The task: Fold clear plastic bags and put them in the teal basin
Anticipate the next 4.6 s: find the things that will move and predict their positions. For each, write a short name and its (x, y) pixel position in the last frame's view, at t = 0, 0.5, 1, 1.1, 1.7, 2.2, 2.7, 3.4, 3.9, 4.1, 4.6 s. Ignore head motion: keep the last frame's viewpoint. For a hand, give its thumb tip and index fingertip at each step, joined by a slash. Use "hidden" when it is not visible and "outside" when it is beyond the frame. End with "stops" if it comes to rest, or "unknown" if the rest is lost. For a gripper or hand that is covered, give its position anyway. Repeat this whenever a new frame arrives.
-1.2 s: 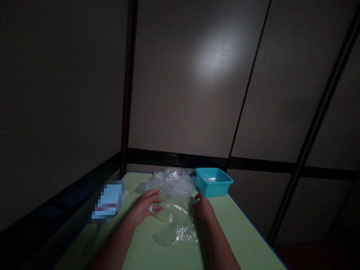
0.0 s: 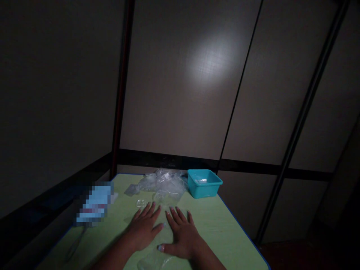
clear plastic bag: (161, 231) (159, 230) (157, 234) (159, 233) (155, 240) (153, 242) (160, 232) (158, 238) (156, 237) (158, 237) (155, 237)
left hand: (163, 225)/(162, 207) (185, 226)/(184, 206) (151, 219)/(148, 202) (157, 226)/(158, 206) outside/(152, 261) outside (149, 231)/(147, 241) outside/(165, 249) outside/(159, 240) outside/(160, 243) outside/(160, 247)
right hand: (164, 248)/(167, 211) (175, 226)/(177, 208) (169, 237)/(174, 209) (168, 239)/(174, 209) (176, 219)/(173, 209) (174, 229)/(172, 213) (175, 266)/(176, 252) (180, 248)/(179, 249) outside/(161, 246) outside/(181, 249) outside/(168, 244)

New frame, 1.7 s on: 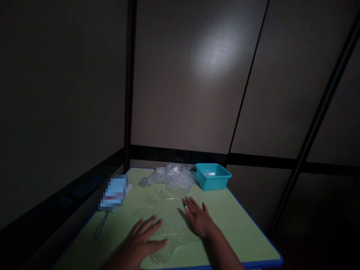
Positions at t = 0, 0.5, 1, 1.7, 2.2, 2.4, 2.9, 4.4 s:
clear plastic bag: (168, 226) (166, 227) (172, 219) (170, 223) (169, 223) (171, 223) (168, 223) (163, 222)
left hand: outside/(166, 242) outside/(170, 267) (162, 217)/(161, 226) (168, 269)/(177, 233) (164, 254)/(171, 226) (164, 253)/(172, 228) outside/(172, 232) (160, 219)/(158, 201)
right hand: (186, 208)/(183, 199) (184, 217)/(182, 202) (187, 248)/(187, 236) (191, 233)/(190, 234) (174, 264)/(173, 230) (191, 262)/(192, 234) (177, 259)/(180, 230) (176, 227)/(179, 209)

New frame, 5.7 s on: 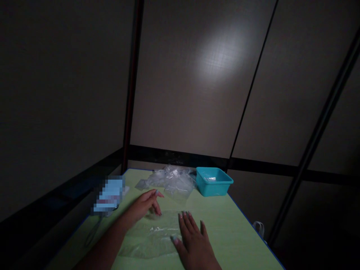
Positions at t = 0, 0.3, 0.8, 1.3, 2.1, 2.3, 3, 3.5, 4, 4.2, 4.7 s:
clear plastic bag: (160, 232) (157, 234) (164, 232) (167, 230) (162, 233) (164, 231) (161, 231) (165, 230) (161, 232) (164, 231) (164, 232)
left hand: (158, 192)/(162, 196) (163, 200)/(163, 201) (173, 248)/(174, 210) (173, 242)/(175, 209) (153, 234)/(152, 209) (166, 233)/(162, 210) (153, 230)/(149, 209) (165, 228)/(162, 207) (147, 221)/(147, 206) (148, 223)/(152, 210) (151, 231)/(158, 218)

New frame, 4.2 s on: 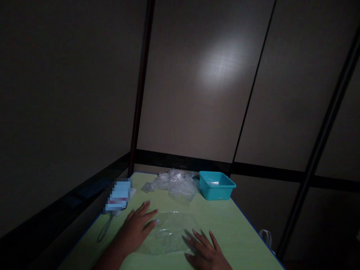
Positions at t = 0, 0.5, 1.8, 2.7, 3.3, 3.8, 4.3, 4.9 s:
clear plastic bag: (170, 232) (170, 232) (175, 228) (171, 226) stops
left hand: (154, 223)/(158, 212) (158, 231)/(164, 219) (157, 241)/(167, 230) (157, 219)/(156, 223) (164, 217)/(166, 217) (169, 221)/(163, 223) (165, 218)/(162, 220) (166, 224)/(163, 220)
right hand: (196, 267)/(186, 260) outside/(175, 253) (197, 243)/(192, 243) (190, 217)/(189, 223) (190, 219)/(188, 221) (191, 216)/(190, 219) stops

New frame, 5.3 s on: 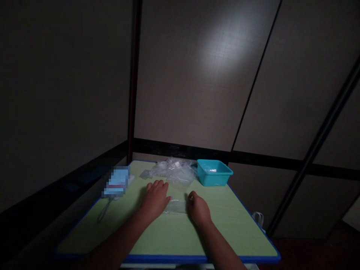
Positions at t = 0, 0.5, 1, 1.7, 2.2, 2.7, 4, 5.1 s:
clear plastic bag: (168, 207) (166, 207) (167, 207) (169, 208) (166, 210) (166, 208) (161, 207) (160, 210)
left hand: (169, 199)/(169, 191) (186, 229)/(184, 208) (192, 229)/(189, 210) (192, 231)/(190, 212) (165, 239)/(169, 214) (157, 234)/(159, 212) (146, 214)/(144, 211) (138, 215)/(139, 213)
right hand: (191, 200)/(189, 199) (192, 198)/(190, 198) (194, 199)/(192, 199) (197, 196)/(196, 189) (182, 212)/(181, 197) unknown

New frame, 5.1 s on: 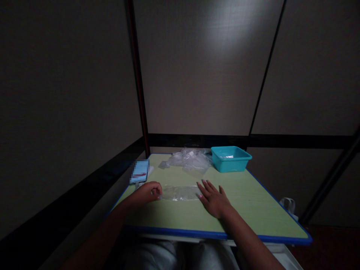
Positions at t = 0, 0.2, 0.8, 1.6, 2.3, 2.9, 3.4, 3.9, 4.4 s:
left hand: (160, 198)/(160, 196) (159, 197)/(161, 196) (162, 194)/(163, 192) (162, 196)/(160, 193) (203, 219)/(199, 196) (164, 208)/(162, 193) (169, 201)/(166, 190) (179, 189)/(175, 185) (181, 191)/(176, 186)

